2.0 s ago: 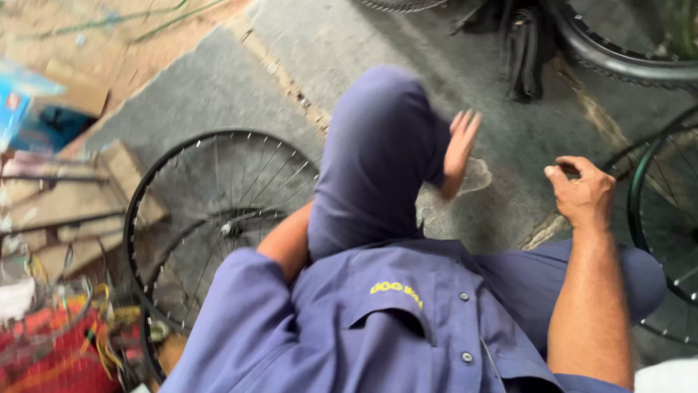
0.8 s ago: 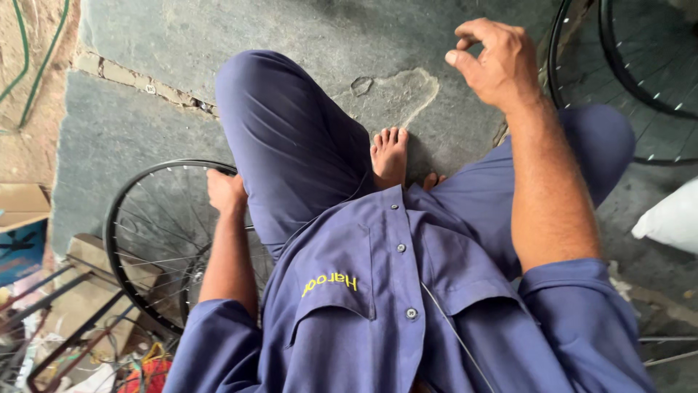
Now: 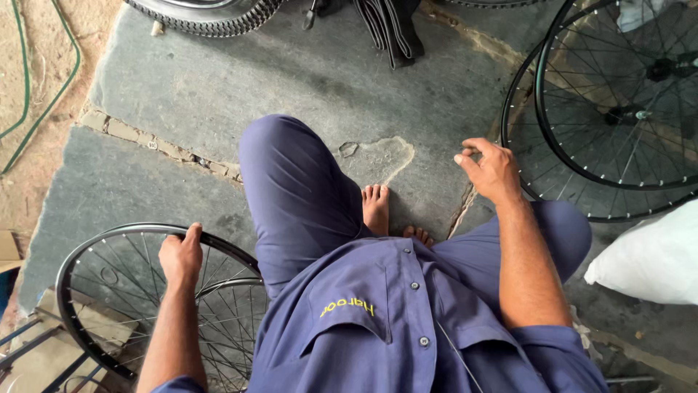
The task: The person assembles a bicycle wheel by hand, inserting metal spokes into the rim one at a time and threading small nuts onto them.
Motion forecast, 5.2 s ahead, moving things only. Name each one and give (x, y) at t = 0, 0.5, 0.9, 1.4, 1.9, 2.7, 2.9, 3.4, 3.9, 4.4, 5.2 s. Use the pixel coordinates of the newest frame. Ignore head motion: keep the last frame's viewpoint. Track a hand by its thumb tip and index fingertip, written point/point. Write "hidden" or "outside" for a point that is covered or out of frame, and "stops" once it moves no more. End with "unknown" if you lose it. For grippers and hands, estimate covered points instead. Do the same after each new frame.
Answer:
black spoked bicycle wheel: (158, 322) (144, 354) outside outside outside outside (518, 41) (514, 56) (508, 102) (524, 89) (470, 53)
small metal spoke wrench: (469, 153) (465, 144) (454, 129) (447, 129) (455, 119) (489, 110) (585, 98) (617, 49) (651, 82) (685, 116) (520, 69)
left hand: (198, 221)/(188, 237) (180, 246)/(173, 262) (176, 268)/(171, 276) outside (456, 253)/(463, 220) outside (562, 57)/(533, 28) (217, 48)/(215, 53) (269, 126)/(267, 111) (258, 126)/(258, 117) (411, 176)/(414, 65)
right hand: (454, 155)/(463, 140) (450, 147)/(458, 130) (435, 135)/(442, 119) (432, 138)/(436, 122) (437, 126)/(443, 109) (471, 99)/(478, 88) (567, 64)/(586, 40) (559, 28)/outside (654, 105)/(654, 93) (632, 96)/(646, 83) (484, 36)/(500, 12)

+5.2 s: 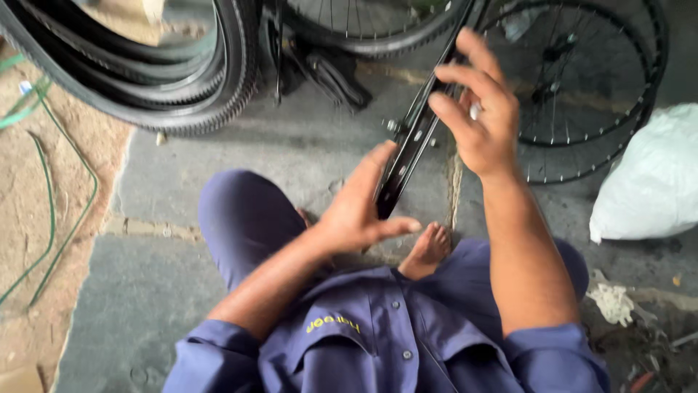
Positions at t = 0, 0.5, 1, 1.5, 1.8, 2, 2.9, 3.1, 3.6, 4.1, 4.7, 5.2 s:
black spoked bicycle wheel: (421, 129) (444, 85) (455, 111) (462, 111) (461, 101) (461, 103) (452, 96) (440, 107) (439, 109) (451, 102) (437, 104) (415, 132)
small metal spoke wrench: (474, 110) hidden hidden hidden hidden hidden hidden hidden (463, 127) (473, 116) (466, 122) (460, 139)
left hand: (414, 217)/(387, 135) (393, 204)/(405, 137) (391, 224)/(405, 163) (409, 199)/(443, 129) (403, 201)/(428, 128) (406, 206)/(430, 137) (406, 203)/(403, 141) (413, 193)/(418, 117) (404, 206)/(413, 137) (408, 209)/(416, 144) (413, 209)/(415, 144) (385, 169)/(377, 106)
right hand: (437, 94)/(443, 74) (461, 96)/(459, 97) (459, 87)/(450, 101) (430, 127)/(437, 122) (459, 119)/(458, 111) (462, 118)/(464, 106) (473, 83)/(454, 102) (464, 91)/(459, 104) (476, 77)/(455, 95) (493, 71)/(469, 86) (478, 73)/(462, 85) (456, 102)/(455, 98)

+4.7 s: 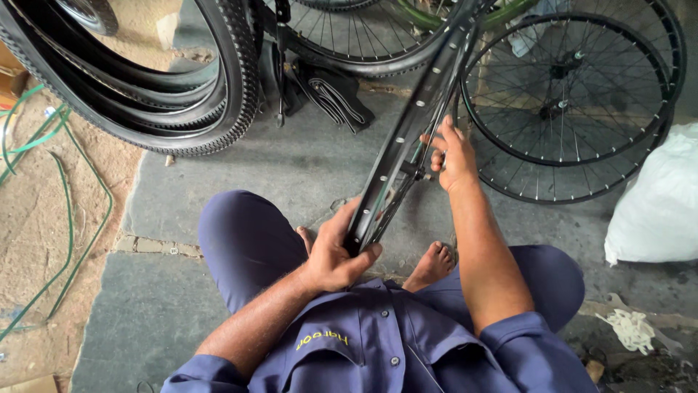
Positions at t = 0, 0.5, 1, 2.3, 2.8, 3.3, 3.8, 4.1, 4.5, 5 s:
black spoked bicycle wheel: (408, 147) (379, 178) (380, 164) (375, 167) (374, 159) (374, 150) (379, 156) stops
small metal spoke wrench: (442, 159) (436, 176) (457, 167) (364, 191) (363, 193) (378, 187) hidden hidden hidden hidden
left hand: (382, 249)/(382, 188) (352, 212)/(346, 154) (361, 249)/(358, 228) (342, 241)/(342, 218) (353, 246)/(357, 215) (369, 240)/(351, 227) (378, 242)/(358, 234) (378, 246)/(358, 236) stops
right hand: (449, 116)/(436, 126) (428, 143)/(430, 138) (455, 161)/(458, 149) (352, 198)/(360, 185) (362, 205)/(366, 190) (377, 195)/(370, 176) (376, 208)/(374, 193) (367, 201)/(381, 182) (377, 216)/(381, 182) (381, 214)/(386, 172)

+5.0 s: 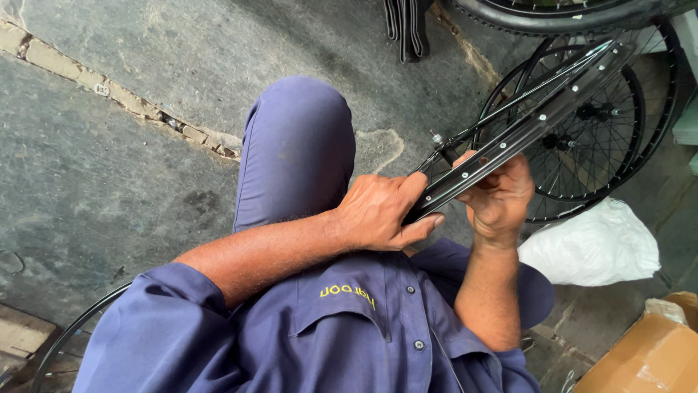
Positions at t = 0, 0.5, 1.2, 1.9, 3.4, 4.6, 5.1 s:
black spoked bicycle wheel: (505, 138) (510, 139) (525, 133) (473, 114) (473, 115) (443, 107) (452, 113)
left hand: (438, 225)/(409, 198) (440, 223)/(411, 197) (473, 214)/(455, 168) (420, 202)/(400, 180) (421, 205)/(398, 184) (410, 208)/(394, 184) (399, 226)/(380, 207)
right hand: (457, 192)/(488, 152) (484, 192)/(476, 166) (473, 196)/(483, 156) (472, 160)/(452, 136) (419, 137)/(450, 154) (412, 155)/(420, 133) (406, 177)/(409, 160)

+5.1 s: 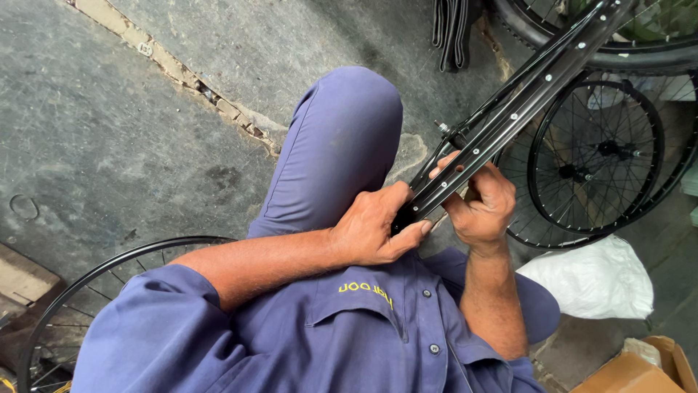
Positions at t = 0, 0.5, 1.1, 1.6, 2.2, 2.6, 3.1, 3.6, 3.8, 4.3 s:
black spoked bicycle wheel: (499, 126) (497, 126) (496, 124) (505, 128) (498, 128) (481, 119) (477, 120) (480, 112) stops
left hand: (425, 228)/(407, 206) (427, 225)/(407, 205) (430, 214)/(416, 186) (425, 226)/(405, 203) (436, 217)/(409, 200) (415, 227)/(389, 206) (411, 223)/(386, 206) (409, 219)/(388, 195) (411, 220)/(386, 202) (411, 218)/(385, 201)
right hand: (438, 181)/(446, 165) (440, 170)/(447, 163) (434, 189)/(433, 172) (479, 169)/(484, 151) (454, 175)/(476, 157) (430, 190)/(423, 159) (439, 186)/(435, 149) (411, 162)/(432, 138) (418, 177)/(415, 150) (424, 174)/(438, 152)

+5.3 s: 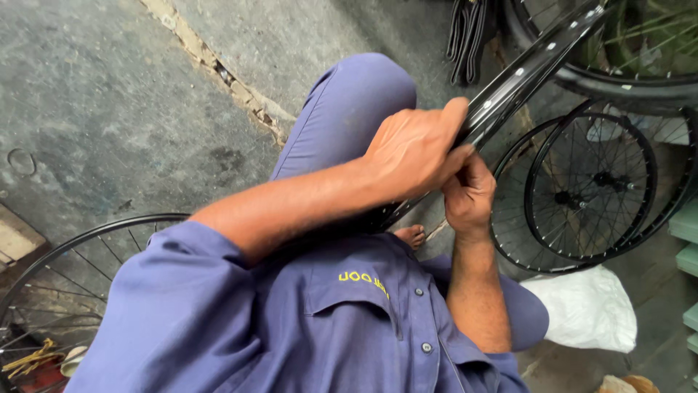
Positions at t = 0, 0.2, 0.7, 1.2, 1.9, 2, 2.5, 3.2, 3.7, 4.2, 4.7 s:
small metal spoke wrench: hidden (438, 178) hidden hidden hidden hidden hidden (463, 156) (458, 158) (461, 157) hidden
left hand: (472, 148)/(453, 121) (437, 183)/(422, 155) (424, 202)/(408, 175) (429, 205)/(402, 186) (429, 201)/(401, 182) (429, 204)/(402, 186) (449, 186)/(438, 130) (421, 200)/(417, 161) (414, 204)/(408, 170) stops
right hand: (446, 166)/(445, 162) (440, 187)/(448, 175) (459, 176)/(469, 157) (431, 172)/(446, 146) (449, 182)/(439, 152) (455, 174)/(441, 144) (458, 154)/(451, 148) (459, 165)/(471, 155) (454, 168)/(463, 158) (466, 159)/(458, 144) (441, 132)/(454, 145)

